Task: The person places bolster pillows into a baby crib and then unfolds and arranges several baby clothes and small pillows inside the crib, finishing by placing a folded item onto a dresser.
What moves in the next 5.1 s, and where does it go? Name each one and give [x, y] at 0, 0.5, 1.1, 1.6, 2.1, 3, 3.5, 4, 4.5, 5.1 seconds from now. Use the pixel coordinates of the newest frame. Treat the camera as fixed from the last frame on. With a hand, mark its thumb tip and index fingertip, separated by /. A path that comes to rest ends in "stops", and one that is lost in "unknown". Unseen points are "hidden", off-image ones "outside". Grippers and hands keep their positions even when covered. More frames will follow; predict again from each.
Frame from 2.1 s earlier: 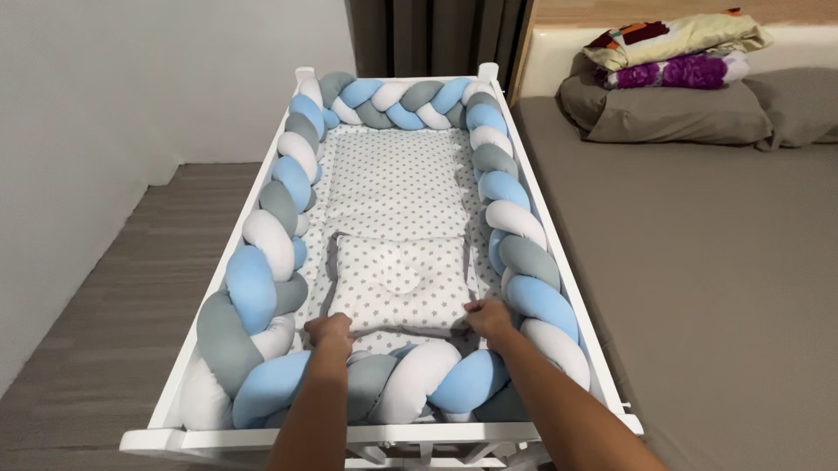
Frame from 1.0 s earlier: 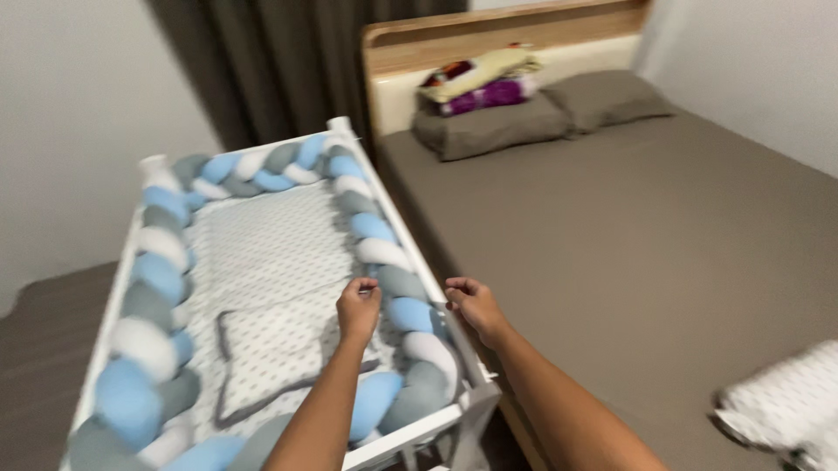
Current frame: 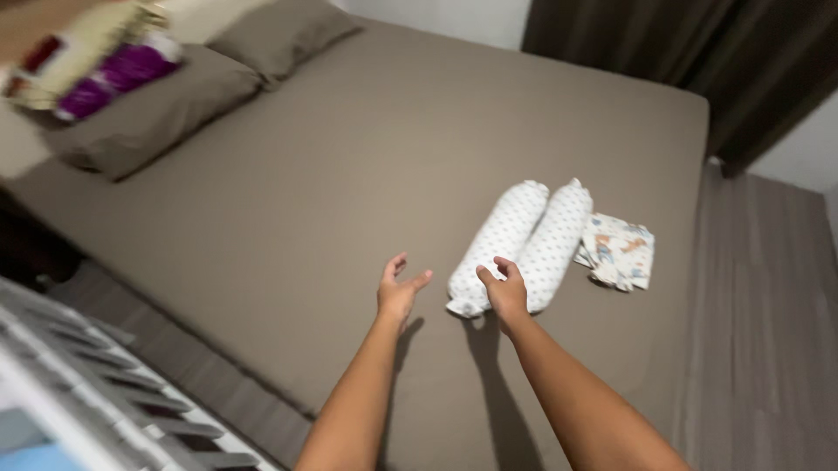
white star-print bolster pillow: [498, 245] [498, 245] [492, 247] [470, 235] [322, 272] outside outside outside outside outside
white star-print bolster pillow: [553, 245] [553, 245] [539, 249] [523, 236] [410, 246] [67, 267] outside outside outside outside
left hand: [430, 276]/[403, 257] [442, 282]/[409, 274] [463, 321]/[410, 304] [439, 294]/[410, 274] [351, 304]/[312, 286] [95, 372]/[24, 383] outside outside outside outside
right hand: [480, 269]/[497, 261] [493, 287]/[529, 278] [498, 303]/[540, 310] [491, 295]/[519, 282] [413, 282]/[438, 258] [177, 298]/[212, 250] outside outside outside outside

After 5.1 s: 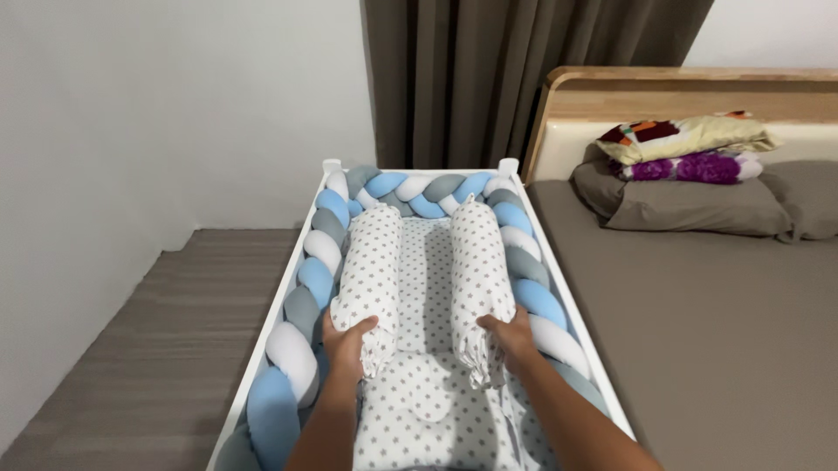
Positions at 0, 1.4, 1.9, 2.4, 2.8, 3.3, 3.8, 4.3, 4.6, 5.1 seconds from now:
white star-print bolster pillow: [368, 281] [398, 264] [394, 265] [387, 272] [367, 282] [367, 282] [367, 282] hidden hidden hidden
white star-print bolster pillow: [481, 281] [507, 274] [505, 272] [501, 278] [479, 294] [479, 294] [479, 294] [479, 294] hidden hidden
left hand: [377, 321]/[343, 299] [398, 297]/[364, 300] [405, 323]/[360, 309] [401, 333]/[357, 322] [402, 332]/[396, 330] [496, 347]/[494, 343] [684, 408]/[672, 386] outside outside unknown
right hand: [480, 320]/[499, 305] [528, 299]/[538, 295] [504, 330]/[533, 301] [507, 334]/[541, 317] [521, 334]/[528, 333] [622, 383]/[618, 378] outside outside unknown

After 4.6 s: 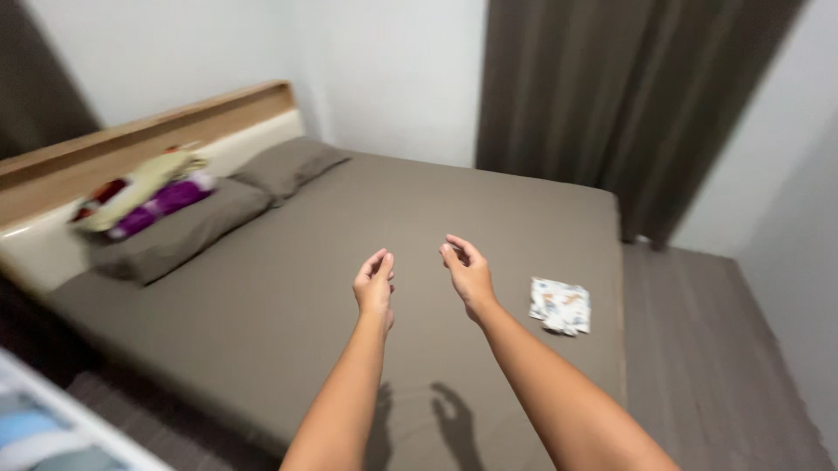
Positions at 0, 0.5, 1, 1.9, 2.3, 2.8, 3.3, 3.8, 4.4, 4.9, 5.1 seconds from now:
bear and rainbow print baby cloth: [560, 305] [560, 305] [560, 305] [560, 305] [560, 305] [601, 296] [582, 288] [562, 229] [422, 193] [267, 202] [192, 221]
left hand: [391, 257]/[387, 253] [496, 248]/[483, 242] [577, 262]/[565, 258] [586, 275]/[575, 272] [556, 296]/[539, 296] [564, 309]/[529, 305] [549, 309]/[541, 285] [527, 228]/[532, 232] [393, 190]/[399, 190] [222, 197]/[237, 197] [138, 220]/[154, 216]
right hand: [446, 248]/[447, 239] [547, 248]/[550, 242] [635, 267]/[627, 264] [646, 291]/[645, 290] [617, 318]/[621, 318] [609, 330]/[630, 330] [592, 309]/[594, 311] [568, 250]/[569, 240] [448, 204]/[451, 198] [305, 198]/[313, 190] [235, 204]/[243, 194]

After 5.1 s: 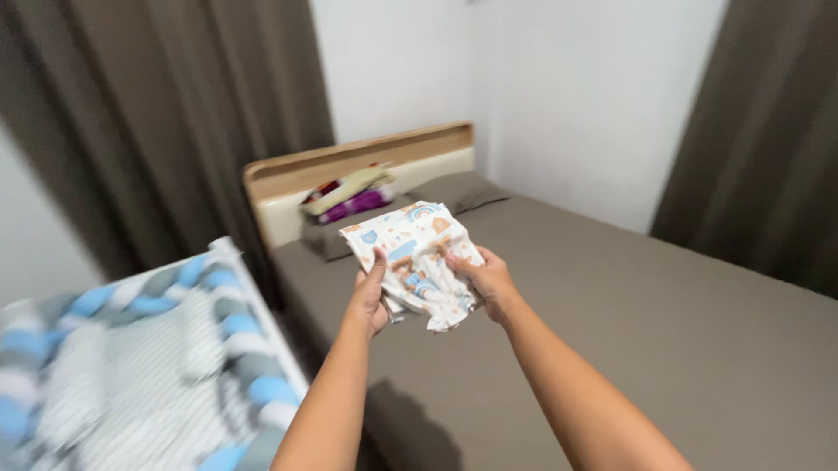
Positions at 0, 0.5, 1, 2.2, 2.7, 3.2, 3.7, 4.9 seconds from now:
bear and rainbow print baby cloth: [414, 263] [241, 277] [100, 314] outside outside outside outside [197, 209]
left hand: [379, 250]/[388, 248] [237, 283]/[222, 265] [99, 322]/[70, 306] outside outside outside outside [198, 199]/[210, 202]
right hand: [448, 258]/[456, 250] [282, 266]/[305, 232] [153, 290]/[166, 259] outside outside outside [35, 251]/[47, 254] [242, 203]/[250, 206]

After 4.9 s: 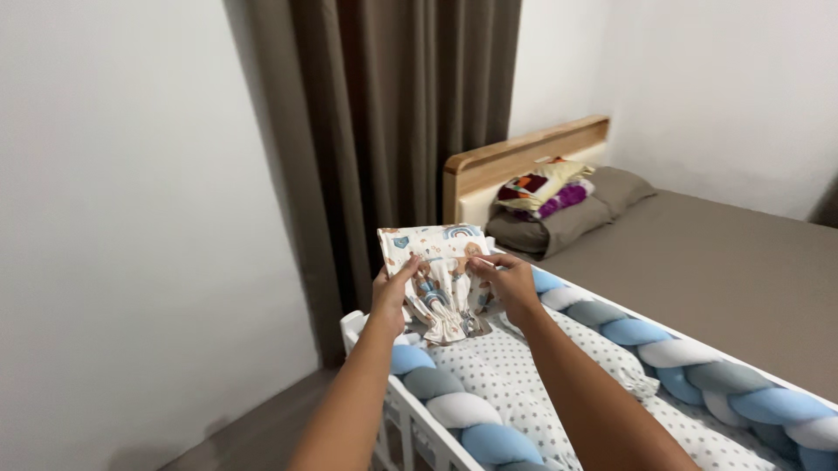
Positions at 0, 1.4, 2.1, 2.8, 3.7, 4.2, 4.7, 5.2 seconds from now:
bear and rainbow print baby cloth: [436, 279] [546, 266] [607, 303] [652, 364] [610, 365] [609, 351] [637, 290] [604, 326]
left hand: [417, 258]/[412, 257] [549, 262]/[555, 262] [624, 307]/[625, 309] [663, 386]/[668, 376] [608, 391]/[602, 380] [616, 342]/[613, 341] [650, 304]/[652, 306] [626, 319]/[624, 307]
right hand: [473, 262]/[473, 264] [607, 287]/[612, 291] [655, 345]/[672, 348] [717, 424]/[730, 418] [646, 426]/[653, 430] [639, 424]/[674, 429] [638, 357]/[666, 362] [641, 392]/[653, 386]

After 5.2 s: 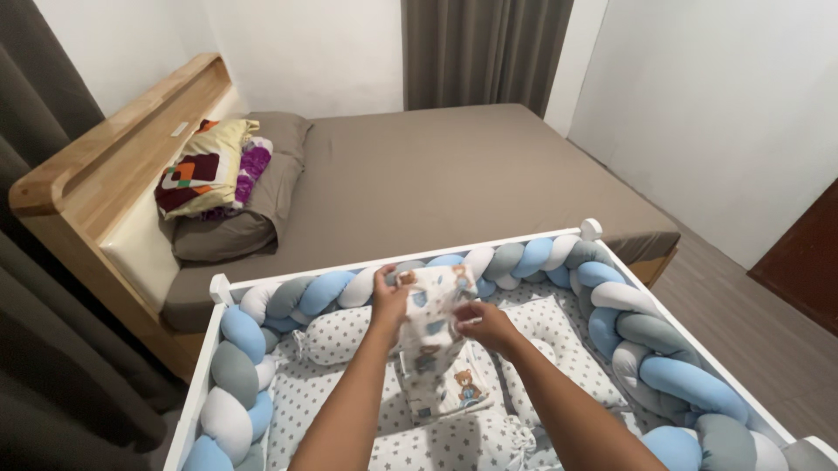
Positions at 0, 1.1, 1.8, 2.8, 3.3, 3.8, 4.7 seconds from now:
bear and rainbow print baby cloth: [429, 321] [375, 356] [357, 352] [338, 384] stops
bear and rainbow print baby cloth: [456, 386] [456, 386] [456, 386] [434, 344] [402, 305] [400, 320] [445, 380]
bear and rainbow print baby cloth: hidden hidden hidden hidden [440, 359] [470, 351] [499, 273]
left hand: [409, 281]/[395, 270] [364, 366]/[361, 352] [339, 356]/[338, 345] [439, 378]/[433, 338] [391, 305]/[390, 306] [400, 338]/[400, 320] [479, 307]/[468, 280]
right hand: [459, 331]/[456, 314] [410, 351]/[407, 320] [401, 351]/[396, 349] [453, 331]/[458, 334] [466, 351]/[476, 353] [498, 338]/[488, 327] [542, 280]/[545, 255]

